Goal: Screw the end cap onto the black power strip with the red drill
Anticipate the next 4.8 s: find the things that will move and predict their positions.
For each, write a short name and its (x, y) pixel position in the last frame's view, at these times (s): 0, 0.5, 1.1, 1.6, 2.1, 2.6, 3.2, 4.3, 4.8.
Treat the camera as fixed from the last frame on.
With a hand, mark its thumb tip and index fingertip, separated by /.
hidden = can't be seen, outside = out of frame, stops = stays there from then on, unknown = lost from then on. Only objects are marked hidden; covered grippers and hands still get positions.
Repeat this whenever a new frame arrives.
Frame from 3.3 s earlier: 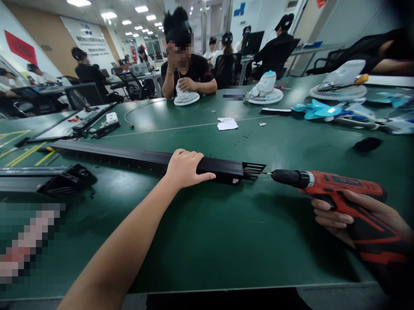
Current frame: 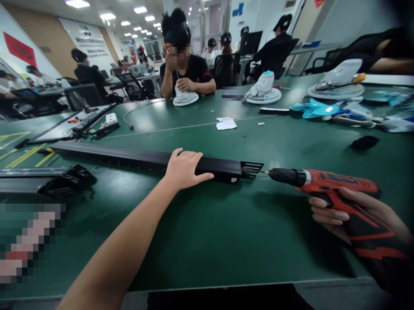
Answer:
right hand: (333, 189)/(325, 199) (334, 189)/(321, 196) (336, 190)/(325, 199) (335, 192)/(325, 195) (336, 192)/(326, 197) (336, 193)/(327, 193) (336, 193)/(324, 193) (336, 192)/(323, 191) (336, 193)/(321, 191)

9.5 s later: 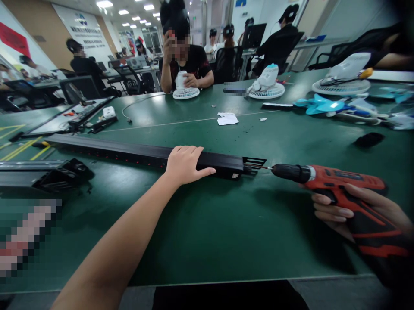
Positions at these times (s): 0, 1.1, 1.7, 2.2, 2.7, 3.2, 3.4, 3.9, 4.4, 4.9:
left hand: (214, 168)/(202, 150) (211, 159)/(202, 151) stops

